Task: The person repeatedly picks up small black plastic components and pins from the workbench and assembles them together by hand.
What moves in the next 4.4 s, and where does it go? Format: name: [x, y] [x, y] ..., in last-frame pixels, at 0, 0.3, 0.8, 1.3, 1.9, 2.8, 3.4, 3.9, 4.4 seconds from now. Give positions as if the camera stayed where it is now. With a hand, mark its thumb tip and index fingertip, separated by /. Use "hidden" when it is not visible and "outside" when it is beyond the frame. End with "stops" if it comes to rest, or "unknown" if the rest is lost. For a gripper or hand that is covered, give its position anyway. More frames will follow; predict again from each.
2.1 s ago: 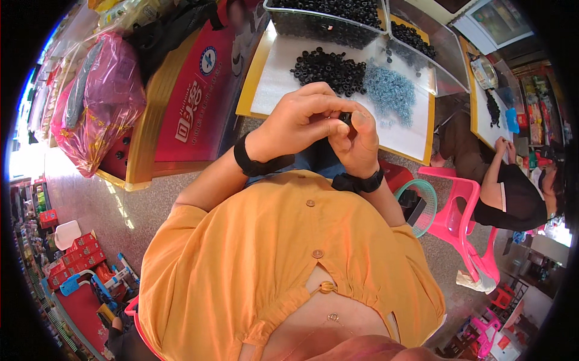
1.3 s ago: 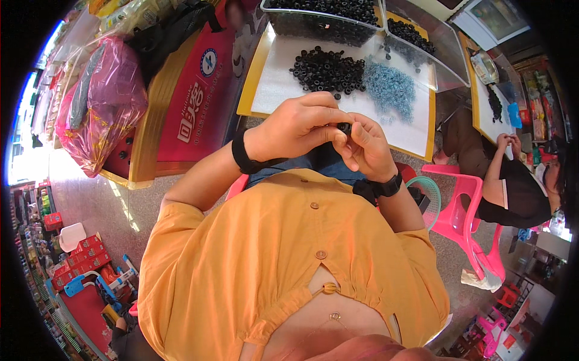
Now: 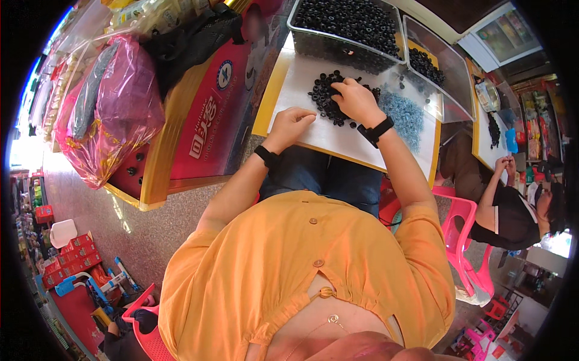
black plastic ring: hidden [332, 94] [334, 138] [340, 140] [344, 140] [351, 151] [329, 146] [319, 139] [335, 134]
small translucent blue pin: hidden hidden hidden hidden [379, 123] [352, 150] hidden hidden hidden
left hand: [312, 117]/[313, 114] [313, 116]/[316, 114] [330, 133]/[334, 137] [340, 139]/[342, 138] [343, 142]/[347, 136] [348, 150]/[354, 148] [328, 151]/[333, 144] [319, 145]/[323, 137] [334, 140]/[338, 130]
right hand: [336, 94]/[335, 86] [335, 97]/[338, 93] [335, 145]/[335, 134] [353, 145]/[353, 136] [381, 127]/[382, 124] [357, 153]/[354, 146] [344, 130]/[342, 126] [332, 114]/[325, 109] [366, 128]/[358, 119]

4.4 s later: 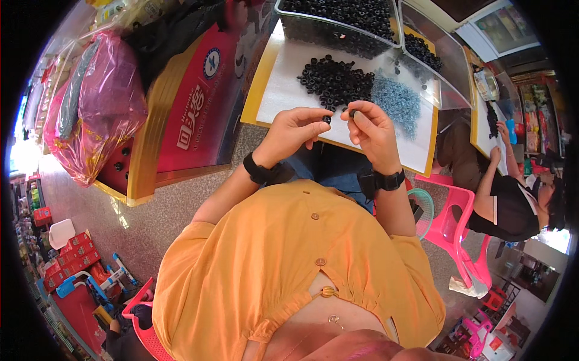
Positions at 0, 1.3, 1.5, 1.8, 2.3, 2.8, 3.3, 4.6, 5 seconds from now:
black plastic ring: [327, 119] [347, 137] [348, 139] [350, 140] [350, 139] [347, 138] [352, 141] [351, 133] [355, 140]
small black plastic insert: [352, 114] [355, 137] [356, 139] [358, 140] [358, 139] [354, 138] [359, 140] [364, 135] [361, 139]
left hand: [326, 126]/[330, 116] [347, 145]/[353, 128] [346, 148]/[354, 131] [348, 149]/[356, 131] [345, 144]/[357, 128] [343, 146]/[352, 130] [347, 145]/[360, 129] [347, 139]/[354, 124] [353, 145]/[363, 129]
right hand: [359, 113]/[351, 103] [356, 143]/[359, 133] [357, 146]/[359, 137] [360, 145]/[361, 134] [359, 144]/[362, 132] [356, 142]/[357, 134] [367, 137]/[358, 132] [369, 138]/[367, 130] [365, 142]/[366, 134]

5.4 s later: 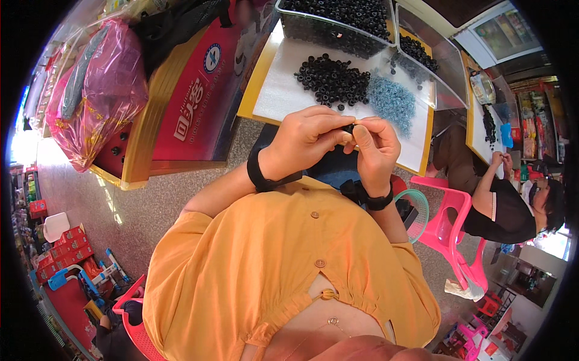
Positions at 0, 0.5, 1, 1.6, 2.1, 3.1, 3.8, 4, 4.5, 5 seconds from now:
black plastic ring: [348, 129] [348, 130] [349, 138] [357, 138] hidden hidden hidden hidden hidden hidden
small black plastic insert: [352, 129] [352, 130] [351, 138] [359, 138] hidden hidden hidden hidden hidden hidden
black plastic ring: hidden hidden hidden hidden hidden hidden [292, 92] [291, 92] [301, 98] [316, 107]
small black plastic insert: hidden hidden hidden hidden hidden [296, 74] [296, 73] [308, 86] [338, 122] [343, 122]
left hand: [345, 134]/[352, 118] [343, 136]/[352, 119] [344, 144]/[355, 129] [352, 144]/[364, 131] [316, 109]/[318, 101] [298, 101]/[298, 96] [293, 98]/[294, 91] [290, 95]/[293, 87] [300, 102]/[304, 97] [316, 113]/[318, 107]
right hand: [360, 129]/[358, 124] [361, 127]/[357, 126] [356, 130]/[349, 137] [369, 133]/[353, 134] [413, 65]/[418, 56] [304, 77]/[308, 76] [302, 76]/[302, 75] [301, 74]/[302, 73] [339, 123]/[341, 121] [367, 110]/[366, 107]

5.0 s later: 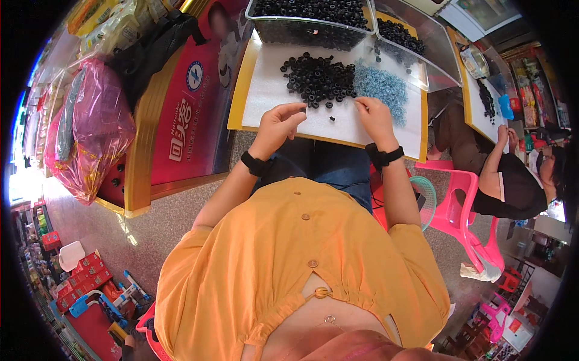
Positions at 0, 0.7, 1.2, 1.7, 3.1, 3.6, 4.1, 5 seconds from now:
black plastic ring: [303, 109] hidden hidden hidden hidden hidden hidden [318, 112]
small translucent blue pin: [356, 99] [336, 110] [342, 104] hidden [343, 105] [346, 98] [341, 104] [327, 109]
left hand: [304, 115]/[306, 108] [334, 110]/[336, 111] [338, 109]/[338, 105] [338, 105]/[337, 109] [343, 101]/[341, 112] [345, 105]/[340, 105] [339, 105]/[335, 115] [321, 117]/[324, 109]
right hand: [357, 103]/[355, 100] [340, 113]/[339, 111] [346, 102]/[340, 116] [345, 106]/[344, 110] [346, 111]/[347, 111] [354, 97]/[350, 114] [348, 108]/[347, 108] [341, 107]/[340, 104]

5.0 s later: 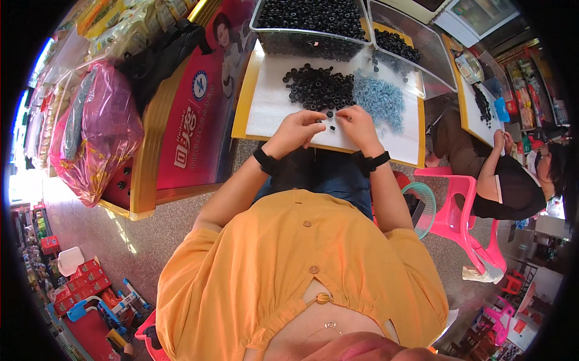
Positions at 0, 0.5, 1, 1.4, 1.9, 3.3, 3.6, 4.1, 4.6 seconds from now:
black plastic ring: [319, 121] [312, 124] [315, 134] [316, 120] [318, 119] [307, 134] [311, 129] [327, 125] [324, 128]
small translucent blue pin: [328, 118] [319, 121] [317, 133] hidden hidden hidden hidden hidden hidden
left hand: [323, 126]/[325, 118] [317, 132]/[320, 110] [316, 138]/[319, 123] [318, 127]/[319, 114] [319, 126]/[320, 115] [307, 141]/[311, 130] [312, 135]/[314, 125] [327, 131]/[330, 121] [325, 134]/[328, 124]
right hand: [341, 116]/[340, 113] [325, 124]/[323, 126] [323, 130]/[317, 135] [344, 120]/[343, 114] [345, 117]/[346, 114] [336, 129]/[336, 124] [333, 129]/[332, 126] [334, 139]/[341, 124] [332, 143]/[335, 129]

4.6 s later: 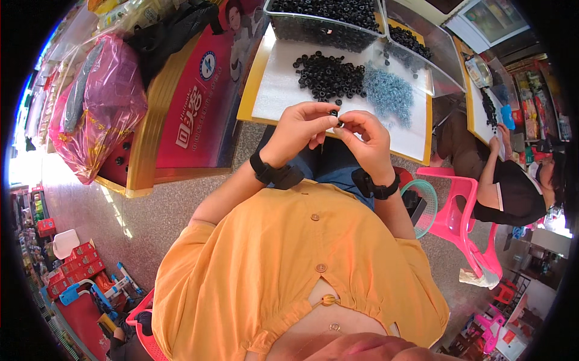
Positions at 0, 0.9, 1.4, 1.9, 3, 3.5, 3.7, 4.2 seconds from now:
black plastic ring: [334, 114] [334, 114] [334, 112] [339, 118] [348, 123] [352, 128] [351, 129] [361, 128]
small black plastic insert: [341, 125] [342, 124] [343, 121] [354, 119] [354, 123] [356, 128] [355, 129] [365, 128]
left hand: [334, 120]/[337, 111] [334, 119]/[338, 110] [333, 118]/[338, 107] [339, 127]/[341, 114] [345, 129]/[350, 116] [348, 134]/[356, 117] [348, 140]/[356, 121] [359, 139]/[367, 120]
right hand: [341, 130]/[344, 116] [342, 130]/[344, 121] [347, 123]/[344, 115] [361, 121]/[354, 112] [358, 127]/[358, 118] [361, 121]/[350, 120] [360, 123]/[351, 128] [376, 120]/[353, 124]

